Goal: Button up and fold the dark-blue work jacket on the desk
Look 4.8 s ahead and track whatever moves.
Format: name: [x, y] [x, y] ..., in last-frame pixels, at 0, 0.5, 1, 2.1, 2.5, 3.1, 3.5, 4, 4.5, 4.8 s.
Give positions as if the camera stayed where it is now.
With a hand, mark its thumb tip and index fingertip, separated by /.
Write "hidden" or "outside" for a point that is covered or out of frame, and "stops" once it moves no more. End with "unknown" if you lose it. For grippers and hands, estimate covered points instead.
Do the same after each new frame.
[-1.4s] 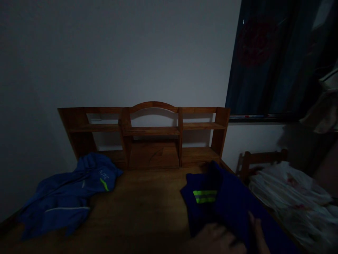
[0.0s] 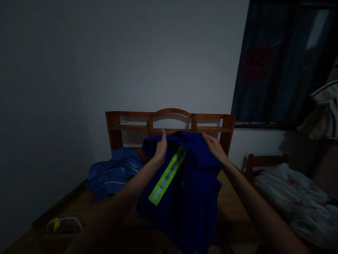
dark-blue work jacket with reflective stripes: [184, 185] [187, 141] [188, 195] [182, 170] [183, 192] [180, 185] [181, 186] [184, 180] [179, 178] [182, 178]
right hand: [204, 135]/[202, 144] [253, 121]/[245, 126] [236, 176]/[238, 170] [188, 121]/[188, 117] [165, 164]/[159, 149] [195, 182]/[189, 179] [199, 194]/[194, 170] [234, 157]/[234, 152] [207, 167]/[207, 163] [197, 194]/[191, 184]

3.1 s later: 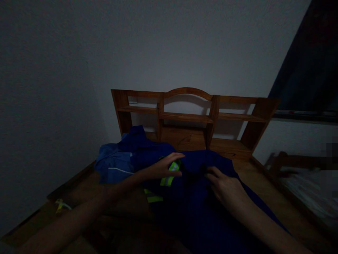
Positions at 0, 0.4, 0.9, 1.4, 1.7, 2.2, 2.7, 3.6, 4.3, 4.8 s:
dark-blue work jacket with reflective stripes: [195, 187] [197, 188] [198, 178] [193, 176] [195, 173] [199, 169] [198, 173] [191, 166] [193, 170] [193, 172]
left hand: [180, 175]/[184, 158] [149, 182]/[148, 190] [120, 190]/[129, 190] [155, 175]/[160, 174] [180, 174]/[180, 169] [183, 156]/[175, 146] [179, 158]/[180, 157] [176, 151]/[176, 144] [182, 156]/[187, 153] [181, 159]/[186, 154]
right hand: [216, 186]/[206, 179] [220, 200]/[214, 169] [272, 157]/[272, 150] [230, 166]/[230, 160] [213, 195]/[206, 181] unknown

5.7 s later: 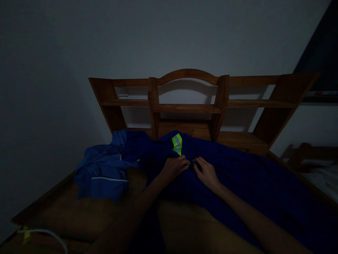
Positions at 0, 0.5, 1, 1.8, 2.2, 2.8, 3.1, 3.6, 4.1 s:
left hand: [188, 166]/[190, 163] [187, 163]/[188, 160] [187, 163]/[189, 160] [188, 167]/[192, 160] [187, 165]/[191, 160] [188, 164]/[188, 162] [182, 157]/[178, 148] [179, 154]/[178, 144] [185, 167]/[183, 162]
right hand: [195, 164]/[193, 163] [194, 165]/[191, 163] [194, 165]/[191, 163] [195, 165]/[193, 165] [194, 165]/[193, 165] [195, 164]/[193, 165] [194, 164]/[194, 165] [194, 166]/[191, 164] [212, 158]/[212, 155]

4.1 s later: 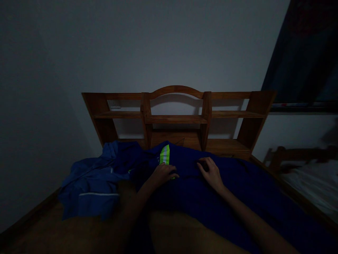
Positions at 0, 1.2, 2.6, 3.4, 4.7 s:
left hand: [177, 176]/[175, 171] [185, 177]/[185, 173] [187, 180]/[189, 173] [185, 178]/[188, 175] [168, 161]/[167, 162]
right hand: [200, 165]/[200, 162] [193, 178]/[188, 173] [194, 176]/[193, 177] [193, 177]/[192, 177] [198, 171]/[202, 172]

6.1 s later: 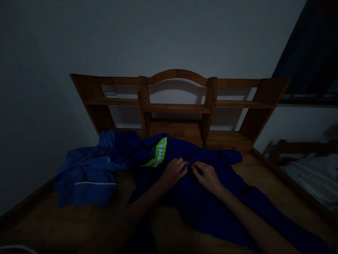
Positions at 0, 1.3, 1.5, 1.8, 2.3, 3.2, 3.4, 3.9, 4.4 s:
dark-blue work jacket with reflective stripes: [190, 181] [190, 182] [190, 182] [190, 182] [190, 182] [190, 182] [190, 182] [189, 181] [184, 174]
left hand: [187, 168]/[189, 165] [187, 168]/[190, 163] [187, 168]/[191, 163] [187, 169]/[191, 164] [187, 168]/[190, 165] [187, 167]/[188, 168] [187, 167]/[187, 168] [175, 155]/[176, 158] [155, 150]/[158, 152]
right hand: [194, 168]/[191, 167] [194, 169]/[191, 168] [194, 168]/[191, 168] [194, 168]/[192, 169] [193, 169]/[191, 169] [193, 170]/[192, 171] [193, 170]/[192, 172] [212, 158]/[216, 164] [196, 167]/[198, 145]

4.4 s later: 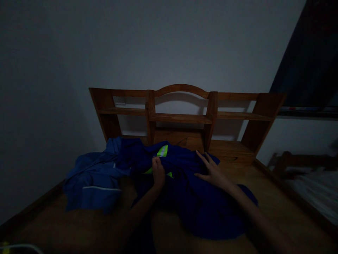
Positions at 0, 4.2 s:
left hand: [159, 158]/[162, 161] [182, 176]/[185, 171]

